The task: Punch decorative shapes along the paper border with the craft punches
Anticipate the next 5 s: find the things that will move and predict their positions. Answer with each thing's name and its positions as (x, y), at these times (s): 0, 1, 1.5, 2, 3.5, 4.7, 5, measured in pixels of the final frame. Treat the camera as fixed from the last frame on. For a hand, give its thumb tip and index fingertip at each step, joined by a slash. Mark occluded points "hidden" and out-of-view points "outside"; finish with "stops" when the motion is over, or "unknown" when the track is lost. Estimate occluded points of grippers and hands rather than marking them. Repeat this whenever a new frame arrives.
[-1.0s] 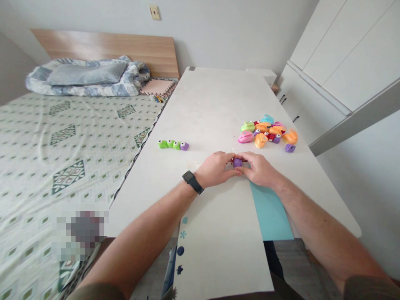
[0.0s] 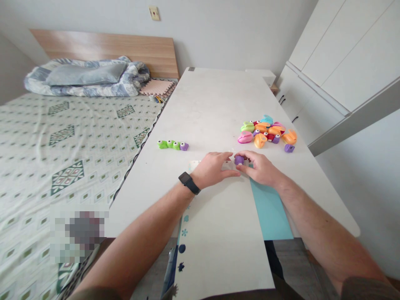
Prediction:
purple craft punch: (239, 160) (248, 149) (240, 152) (241, 151) (245, 146) (273, 148) (271, 146)
left hand: (240, 175)/(235, 156) (228, 165)/(231, 162) (229, 165)/(233, 161) (233, 165)/(237, 156) (229, 165)/(231, 162) stops
right hand: (238, 167)/(234, 158) (250, 147)/(245, 150) (241, 147)/(238, 152) (242, 147)/(240, 153) (247, 144)/(243, 145) (272, 148)/(270, 143) (271, 147)/(270, 143)

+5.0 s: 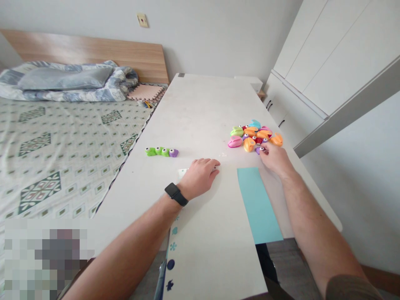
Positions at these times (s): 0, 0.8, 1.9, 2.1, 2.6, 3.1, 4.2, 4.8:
purple craft punch: (264, 142) (264, 142) (264, 142) (264, 142) (267, 143) (253, 145) (237, 158) (238, 157)
right hand: (260, 151)/(258, 146) (284, 143)/(282, 139) (265, 144)/(264, 139) (265, 145)/(264, 139) (266, 144)/(268, 140) (252, 149)/(254, 140) (237, 165)/(235, 152) (236, 163)/(237, 154)

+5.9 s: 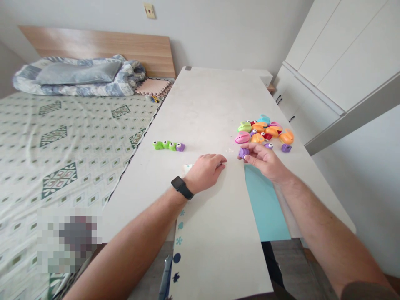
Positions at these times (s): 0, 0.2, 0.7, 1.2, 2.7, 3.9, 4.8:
purple craft punch: (244, 153) (243, 154) (239, 157) (239, 158) (238, 162) (234, 164) (236, 161)
left hand: (224, 165)/(227, 164) (224, 165)/(227, 164) (224, 165)/(227, 164) (224, 165)/(227, 165) (224, 164)/(227, 164) (240, 174)/(236, 162) (236, 173)/(232, 159)
right hand: (246, 157)/(242, 147) (244, 160)/(240, 148) (240, 163)/(237, 151) (239, 164)/(236, 153) (237, 168)/(233, 160) (236, 170)/(229, 161) (236, 167)/(231, 157)

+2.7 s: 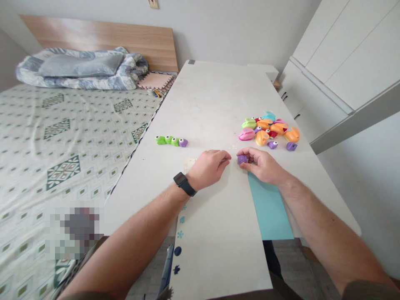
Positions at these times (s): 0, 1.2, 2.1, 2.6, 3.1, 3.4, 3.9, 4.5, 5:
purple craft punch: (242, 159) (238, 161) (240, 158) (248, 146) (252, 145) (254, 143) (255, 145) (246, 148) (246, 146)
left hand: (228, 161)/(231, 161) (244, 171)/(240, 160) (240, 170)/(236, 156) (229, 161)/(232, 160) stops
right hand: (240, 166)/(237, 157) (240, 167)/(233, 158) (240, 164)/(235, 154) (248, 147)/(246, 142) (256, 138)/(248, 144) (260, 135)/(248, 144) (263, 133)/(251, 146) (247, 147)/(245, 143) (246, 148)/(246, 141)

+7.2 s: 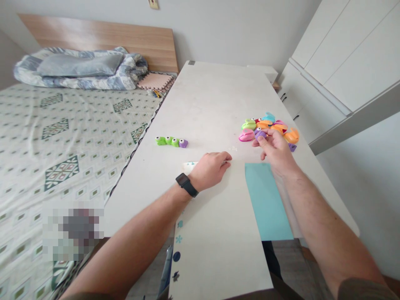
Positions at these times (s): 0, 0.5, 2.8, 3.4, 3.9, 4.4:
purple craft punch: (274, 145) (274, 145) (274, 145) (275, 145) (276, 136) (258, 150)
purple craft punch: (261, 135) (295, 133) (189, 144) stops
right hand: (259, 137)/(261, 133) (288, 138)/(292, 130) (275, 130)/(276, 129) (274, 147)/(273, 142) (275, 138)/(278, 136) (256, 156)/(254, 146)

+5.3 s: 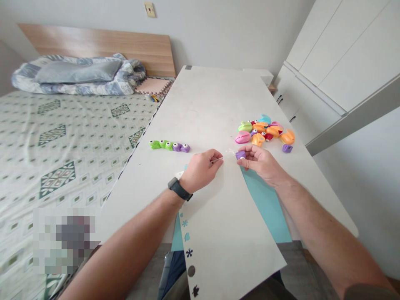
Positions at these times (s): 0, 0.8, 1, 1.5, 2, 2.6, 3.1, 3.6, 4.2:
left hand: (222, 161)/(223, 161) (223, 162)/(223, 162) (223, 162)/(223, 162) (222, 161)/(223, 161) (224, 162)/(225, 162) (224, 163)/(226, 163) (225, 163)/(226, 163) (241, 172)/(234, 158) (241, 171)/(237, 162)
right hand: (238, 163)/(239, 152) (238, 163)/(239, 152) (238, 163)/(239, 152) (237, 163)/(238, 153) (234, 165)/(234, 153) (233, 165)/(233, 156) (233, 165)/(234, 158) (231, 167)/(231, 158) (231, 167)/(229, 159)

